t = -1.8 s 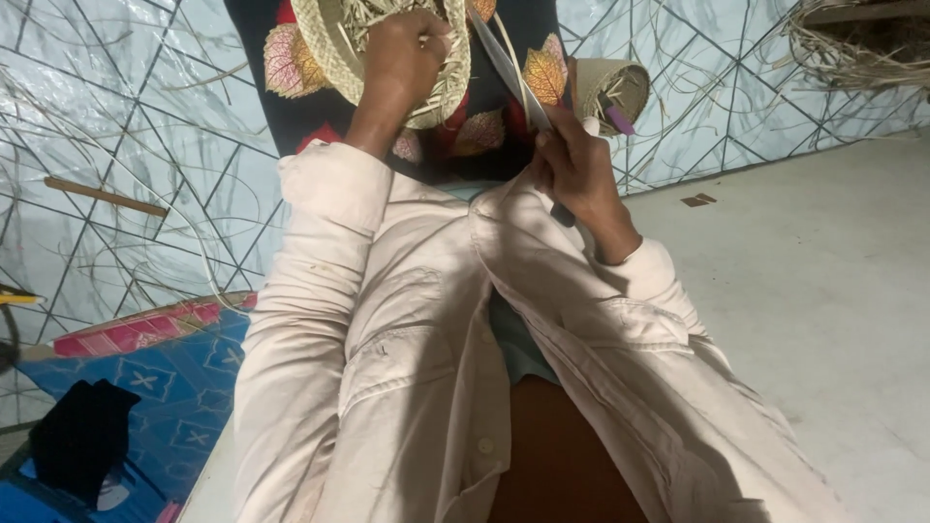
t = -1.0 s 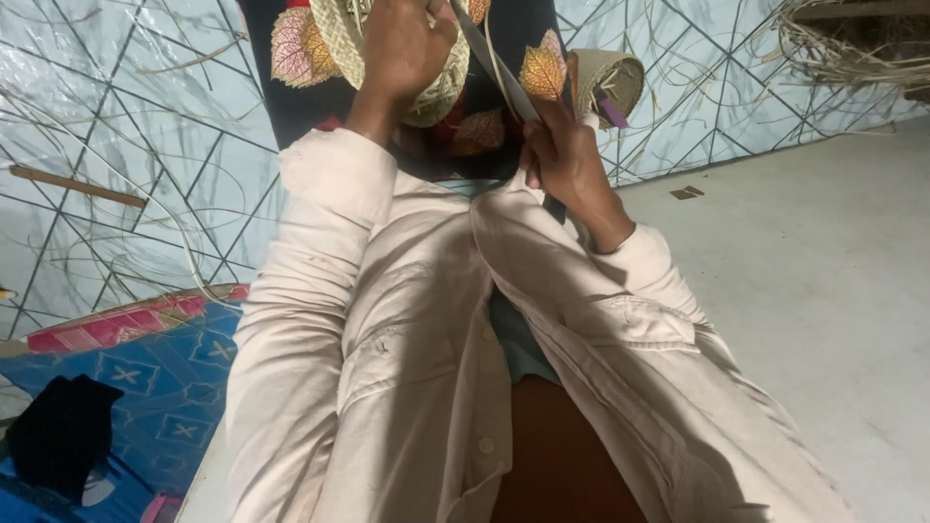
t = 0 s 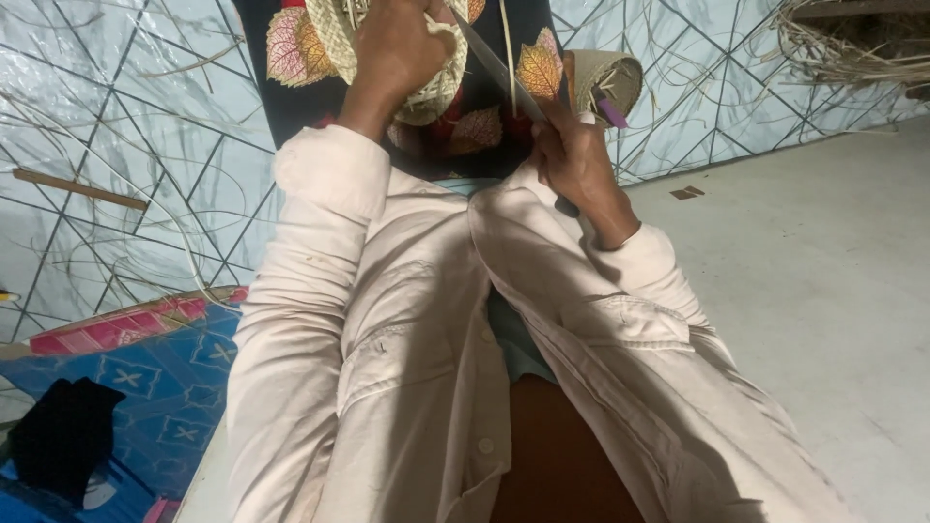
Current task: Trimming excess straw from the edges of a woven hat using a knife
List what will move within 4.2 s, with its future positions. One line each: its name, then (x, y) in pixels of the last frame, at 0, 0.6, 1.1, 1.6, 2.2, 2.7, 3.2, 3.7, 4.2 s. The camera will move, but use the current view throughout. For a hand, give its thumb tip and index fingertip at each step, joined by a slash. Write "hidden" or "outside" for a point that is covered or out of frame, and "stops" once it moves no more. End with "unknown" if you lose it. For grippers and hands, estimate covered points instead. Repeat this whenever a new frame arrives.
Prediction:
woven straw hat: (388, 32) (395, 34) (401, 28) outside (390, 17) (402, 24) (404, 32) (393, 25) (411, 33)
knife with black handle: (523, 102) (529, 100) (564, 83) (583, 60) (518, 58) (512, 28) (510, 54) (493, 70) (596, 37)
left hand: (440, 41)/(443, 29) (403, 26)/outside (343, 27)/outside (354, 52)/outside (363, 107)/(360, 45) (344, 87)/(339, 30) (330, 74)/(337, 25) (332, 9)/outside (325, 2)/outside
right hand: (547, 135)/(523, 109) (547, 132)/(529, 104) (565, 95)/(550, 83) (576, 84)/(571, 61) (495, 69)/(500, 52) (495, 46)/(496, 15) (490, 65)/(498, 43) (468, 94)/(476, 65) (572, 62)/(581, 52)

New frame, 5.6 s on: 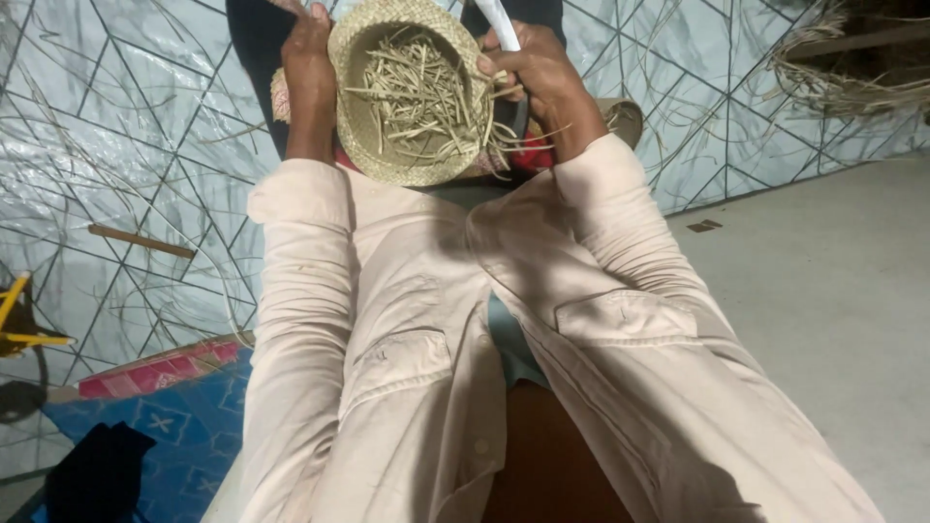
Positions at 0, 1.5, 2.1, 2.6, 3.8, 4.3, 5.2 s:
woven straw hat: (411, 87) (419, 66) (403, 84) (386, 88) (377, 91) (377, 104) (371, 99)
knife with black handle: (511, 51) (541, 29) (517, 41) (488, 34) (499, 104) (492, 108) (489, 106)
left hand: (315, 11)/(338, 21) (318, 104)/(348, 116) (455, 81)/(462, 54) (484, 76)/(449, 116) (437, 79)/(446, 72) (341, 108)/(355, 102) (442, 110)/(439, 108)
right hand: (481, 65)/(486, 46) (511, 53)/(522, 27) (486, 63)/(497, 39) (454, 44)/(455, 22) (466, 125)/(475, 94) (458, 129)/(469, 106) (459, 128)/(466, 100)

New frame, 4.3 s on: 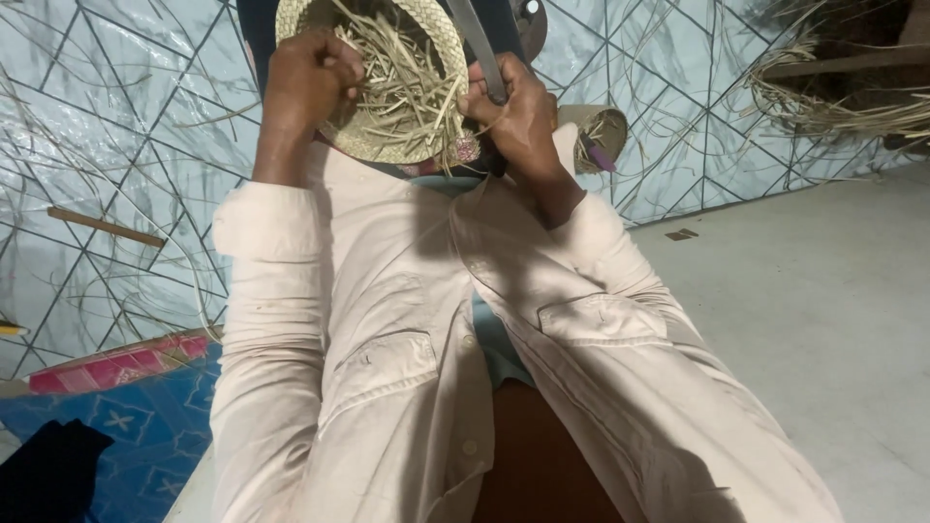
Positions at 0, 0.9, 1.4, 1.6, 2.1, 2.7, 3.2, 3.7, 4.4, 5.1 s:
woven straw hat: (378, 73) (372, 65) (375, 67) (375, 69) (380, 71) (377, 65) (377, 66) (379, 57) (397, 89) (401, 57)
knife with black handle: (494, 84) (491, 82) (515, 108) (510, 119) (492, 117) (487, 117) (522, 108) (545, 117) (547, 108) (539, 118)
left hand: (340, 75)/(354, 69) (443, 83)/(441, 81) (450, 91)/(446, 95) (450, 90)/(446, 94) (458, 99)/(459, 107) (455, 109)/(456, 110) (424, 91)/(425, 73) (478, 84)/(451, 84) (470, 90)/(454, 79) (365, 62)/(380, 57)
right hand: (459, 102)/(471, 80) (460, 102)/(469, 74) (531, 119)/(514, 100) (529, 141)/(514, 106) (510, 140)/(503, 103) (507, 141)/(494, 106) (528, 119)/(516, 122) (547, 126)/(540, 72) (549, 119)/(548, 88) (547, 140)/(536, 116)

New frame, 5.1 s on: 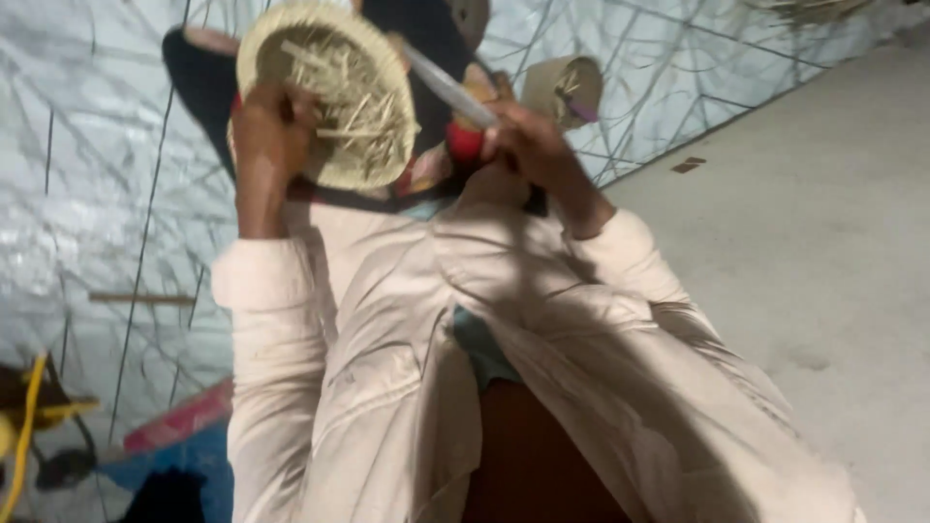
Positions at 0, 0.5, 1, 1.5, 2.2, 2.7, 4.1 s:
knife with black handle: (480, 113) (490, 111) (465, 134) (461, 137) (472, 133) (468, 138) (487, 128)
left hand: (294, 114)/(307, 104) (400, 67)/(388, 61) (377, 94)/(383, 91) (394, 91)/(399, 95) (383, 92)/(374, 98) (380, 113)/(378, 102) unknown
right hand: (493, 133)/(477, 111) (502, 127)/(484, 105) (485, 147)/(456, 115) (487, 153)/(453, 121) (491, 149)/(464, 117) (489, 153)/(461, 125) (500, 142)/(478, 106)

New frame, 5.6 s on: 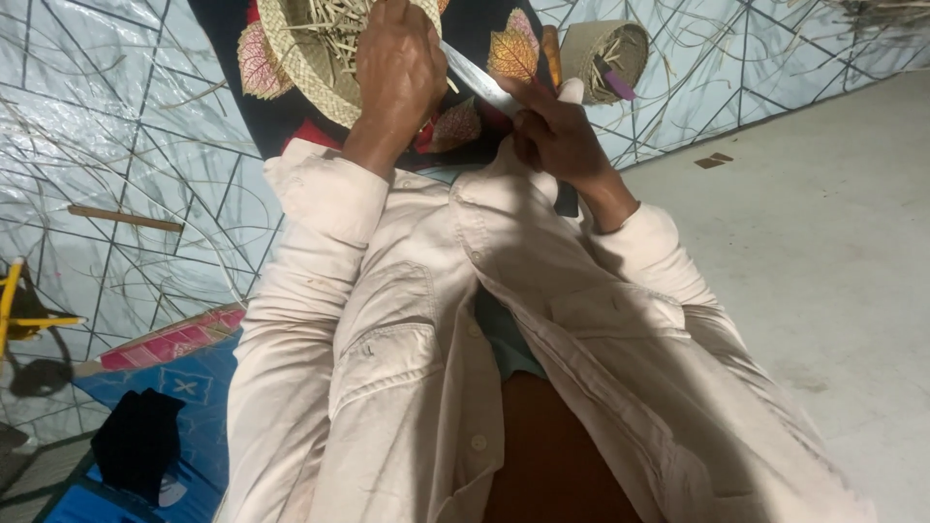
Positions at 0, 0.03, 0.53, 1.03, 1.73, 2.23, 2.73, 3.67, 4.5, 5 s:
knife with black handle: (506, 103) (506, 102) (503, 103) (535, 85) (507, 88) (497, 85) (526, 78) (507, 94) (522, 79) (515, 91)
left hand: (428, 32)/(427, 28) (430, 33)/(429, 29) (448, 20)/(457, 23) outside (408, 45)/(414, 48) (407, 36)/(416, 44) outside/(343, 1) (420, 41)/(423, 39) unknown
right hand: (527, 120)/(498, 83) (525, 118)/(497, 83) (529, 125)/(495, 87) (549, 109)/(530, 62) (527, 115)/(503, 67) (525, 108)/(490, 65) (547, 100)/(519, 55) (533, 120)/(504, 76) (545, 102)/(516, 58) (541, 120)/(511, 72)

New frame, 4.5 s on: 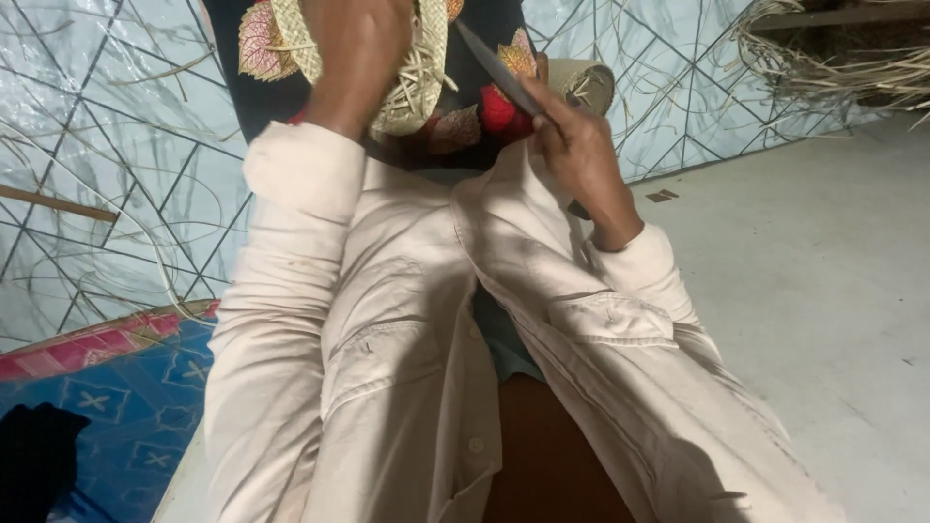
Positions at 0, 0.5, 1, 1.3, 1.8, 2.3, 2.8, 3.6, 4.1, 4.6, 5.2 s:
woven straw hat: (364, 38) (365, 38) (363, 38) (366, 38) (365, 36) (383, 30) (391, 30) (401, 46) (393, 48) (399, 52) (380, 37)
knife with black handle: (523, 100) (515, 111) (511, 112) (510, 101) (530, 93) (561, 95) (524, 40) (521, 47) (502, 80) (521, 49) (498, 15)
right hand: (541, 124)/(522, 80) (534, 141)/(515, 92) (534, 145)/(509, 95) (521, 122)/(502, 81) (536, 107)/(527, 61) (557, 112)/(553, 95) (498, 46)/(513, 28) (500, 61)/(513, 16) (484, 107)/(484, 70) (491, 66)/(501, 40) (465, 16)/outside

